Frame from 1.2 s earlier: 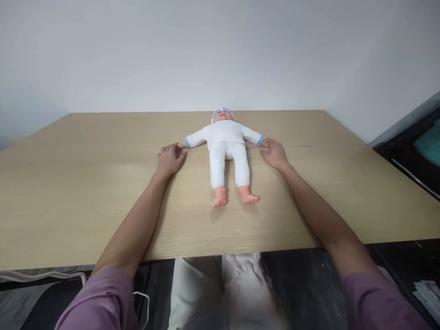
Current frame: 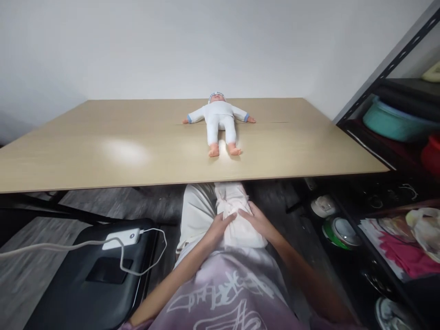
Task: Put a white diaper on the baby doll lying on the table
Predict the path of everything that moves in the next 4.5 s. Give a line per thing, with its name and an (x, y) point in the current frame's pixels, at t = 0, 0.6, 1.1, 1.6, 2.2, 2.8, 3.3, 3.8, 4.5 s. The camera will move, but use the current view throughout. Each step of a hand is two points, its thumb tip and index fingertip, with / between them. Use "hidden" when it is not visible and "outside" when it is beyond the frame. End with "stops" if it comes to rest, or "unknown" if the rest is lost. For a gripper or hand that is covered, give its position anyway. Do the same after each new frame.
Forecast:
baby doll in white outfit: (219, 115) (219, 115) (219, 115) (219, 115) (217, 115) (210, 105) (210, 100) (211, 108) (215, 115)
white diaper: (236, 211) (231, 195) (229, 197) (225, 193) (225, 183) (226, 169) (222, 154) (217, 138) (217, 138)
left hand: (240, 215)/(239, 215) (230, 203)/(230, 196) (226, 200)/(227, 196) (210, 185)/(208, 184) (221, 152)/(232, 149) (227, 109)/(230, 101) (220, 96)/(222, 89) (222, 121)/(226, 113) (197, 147)/(208, 141)
right hand: (240, 210)/(240, 205) (234, 198)/(235, 184) (241, 194)/(250, 178) (217, 173)/(217, 160) (217, 173)/(214, 159) (214, 150)/(213, 139) unknown

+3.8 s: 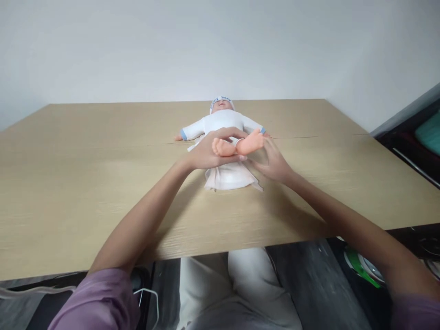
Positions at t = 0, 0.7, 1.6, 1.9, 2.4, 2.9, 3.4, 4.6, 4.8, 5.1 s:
baby doll in white outfit: (224, 131) (225, 134) (225, 134) (225, 134) (228, 147) (229, 151) stops
white diaper: (230, 172) (230, 172) (228, 162) (227, 144) (229, 158) (234, 160) (231, 163) (232, 160) (230, 160) (226, 163)
left hand: (248, 161)/(250, 143) (202, 182)/(218, 175) (214, 177)/(216, 174) (211, 131)/(212, 134) (216, 139)/(213, 149) (237, 140)/(238, 139) (251, 153)/(247, 147) (231, 146)/(226, 130) (204, 151)/(199, 144) (201, 164)/(192, 165)
right hand: (245, 161)/(249, 135) (256, 169)/(244, 171) (244, 177)/(239, 169) (241, 131)/(241, 138) (242, 139)/(240, 147) (259, 158)/(261, 156) (258, 158)/(263, 156) (248, 153)/(241, 146) (247, 156)/(238, 146) (216, 152)/(217, 149)

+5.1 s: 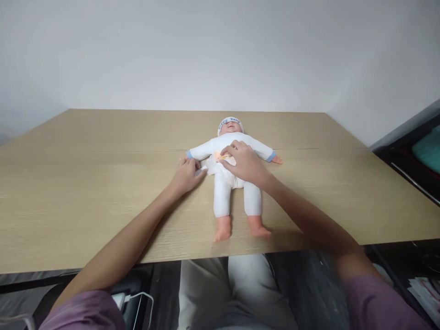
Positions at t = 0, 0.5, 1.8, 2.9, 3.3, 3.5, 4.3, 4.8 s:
left hand: (207, 171)/(199, 171) (206, 152)/(196, 164) (225, 162)/(221, 162) (230, 184)/(228, 185) (230, 184)/(225, 189) (230, 183)/(222, 184) (231, 182)/(226, 182) (227, 177)/(221, 174)
right hand: (223, 160)/(223, 157) (218, 162)/(221, 154) (234, 152)/(227, 145) (239, 194)/(238, 185) (238, 191)/(241, 188) (239, 189)/(244, 184) (244, 183)/(247, 186) (246, 180)/(249, 181)

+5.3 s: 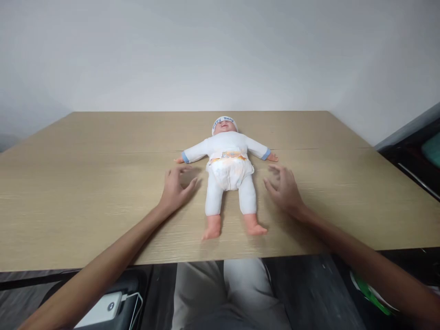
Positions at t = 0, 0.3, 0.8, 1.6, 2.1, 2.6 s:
baby doll in white outfit: (228, 159) (228, 158) (227, 159) outside outside outside
white diaper: (229, 172) (229, 172) (229, 174) outside outside outside
left hand: (197, 178)/(192, 168) (205, 155)/(197, 145) (207, 153)/(197, 152) outside outside outside
right hand: (265, 178)/(267, 166) (250, 152)/(253, 142) (250, 152)/(252, 149) (282, 328)/(266, 303) outside (290, 307)/(282, 298)

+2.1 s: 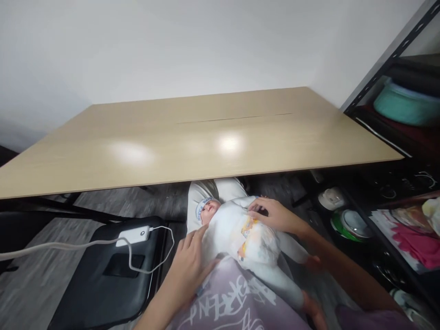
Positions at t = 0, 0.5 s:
left hand: (219, 257)/(213, 230) (254, 245)/(250, 241)
right hand: (250, 214)/(248, 213) (259, 201)/(255, 200)

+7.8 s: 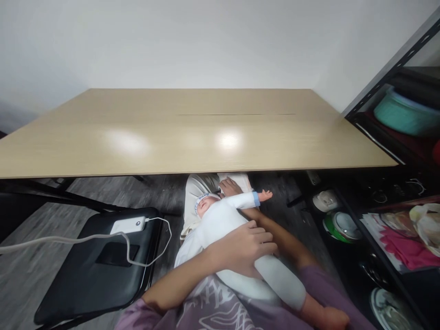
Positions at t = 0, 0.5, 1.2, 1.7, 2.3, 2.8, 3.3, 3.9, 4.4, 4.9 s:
baby doll in white outfit: (237, 246) (233, 245) (232, 238) (239, 246) (232, 172) (224, 152) (223, 122) (222, 109) (221, 107) (219, 99)
left hand: (272, 277)/(273, 256) (271, 277)/(271, 258) (216, 246)/(211, 225) (196, 261)/(194, 237) (202, 167)/(197, 151) (198, 145)/(191, 139) (200, 119)/(192, 114) (199, 111)/(192, 106) (197, 112)/(189, 103) (215, 182)/(216, 194)

